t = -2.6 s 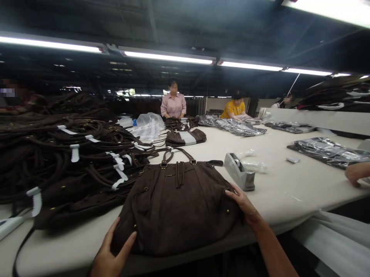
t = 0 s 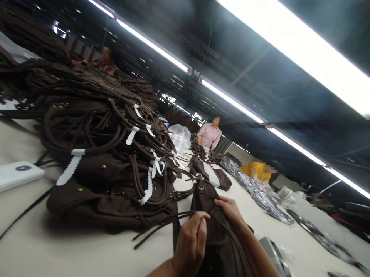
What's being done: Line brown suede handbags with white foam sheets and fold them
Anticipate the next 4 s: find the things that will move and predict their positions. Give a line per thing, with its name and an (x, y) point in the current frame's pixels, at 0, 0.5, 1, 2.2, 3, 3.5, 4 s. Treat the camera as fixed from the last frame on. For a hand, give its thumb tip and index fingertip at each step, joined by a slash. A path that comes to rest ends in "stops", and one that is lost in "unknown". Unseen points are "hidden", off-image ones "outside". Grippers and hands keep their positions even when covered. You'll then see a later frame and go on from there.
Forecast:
brown suede handbag: (215, 231) (219, 242) (220, 268) (215, 276) (230, 269) outside outside
left hand: (203, 222)/(210, 219) (210, 232)/(199, 225) (188, 222)/(190, 221) unknown
right hand: (213, 200)/(212, 200) (216, 201)/(215, 200) (192, 219)/(195, 205) (187, 224)/(188, 217) (185, 223)/(184, 211) (183, 236)/(187, 217) (178, 249)/(176, 229)

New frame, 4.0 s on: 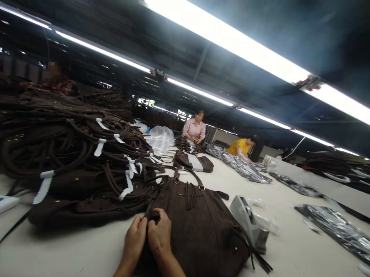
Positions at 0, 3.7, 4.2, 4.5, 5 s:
brown suede handbag: (194, 229) (194, 211) (192, 210) (189, 212) (192, 214)
left hand: (147, 216)/(148, 219) (218, 230)/(206, 225) (190, 197)/(190, 196) (194, 199)/(194, 197) (200, 206)/(197, 201)
right hand: (155, 222)/(153, 209) (221, 249)/(218, 252) (228, 241)/(224, 235) (207, 212)/(202, 215) (207, 211)/(211, 218)

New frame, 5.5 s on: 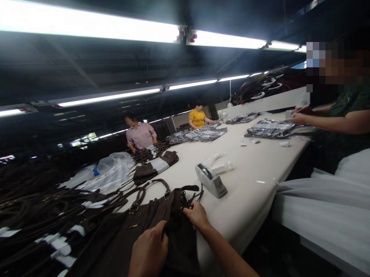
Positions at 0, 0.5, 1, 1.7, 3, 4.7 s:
brown suede handbag: (133, 239) (139, 250) (130, 264) (135, 267) (134, 269) (140, 274)
left hand: (159, 234)/(167, 229) (181, 243)/(186, 230) outside/(195, 255) (182, 240)/(175, 236) (181, 275)/(190, 243) (91, 271)/(103, 264)
right hand: (184, 210)/(189, 210) (184, 212)/(181, 210) (184, 201)/(188, 206) (177, 192)/(176, 195) (179, 233)/(177, 211) (181, 217)/(185, 205)

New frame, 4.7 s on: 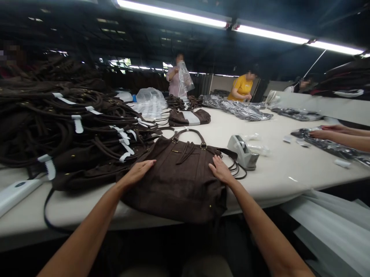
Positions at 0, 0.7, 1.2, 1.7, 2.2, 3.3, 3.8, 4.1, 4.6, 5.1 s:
brown suede handbag: (176, 179) (175, 174) (188, 163) (184, 166) (189, 166) (189, 162) (188, 160) (189, 159) (191, 160) (192, 159)
right hand: (210, 165)/(213, 159) (217, 184)/(220, 172) (227, 152)/(226, 156) (233, 170)/(231, 174) (231, 168)/(230, 160) (234, 175)/(236, 173) (204, 187)/(200, 158) (206, 167)/(207, 165) (213, 174)/(218, 161) (217, 169)/(223, 161)

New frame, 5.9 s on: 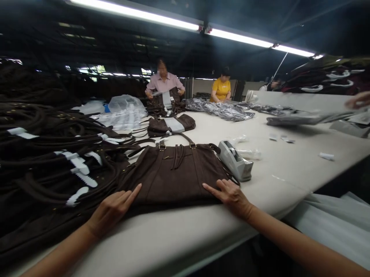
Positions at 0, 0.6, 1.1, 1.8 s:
brown suede handbag: (176, 177) (176, 177) (171, 201) (175, 199)
left hand: (124, 197)/(142, 185) (126, 199)/(147, 181) (115, 250)/(135, 235) (146, 212)/(156, 206)
right hand: (218, 189)/(204, 184) (211, 193)/(199, 180) (226, 228)/(206, 227) (232, 232)/(214, 222)

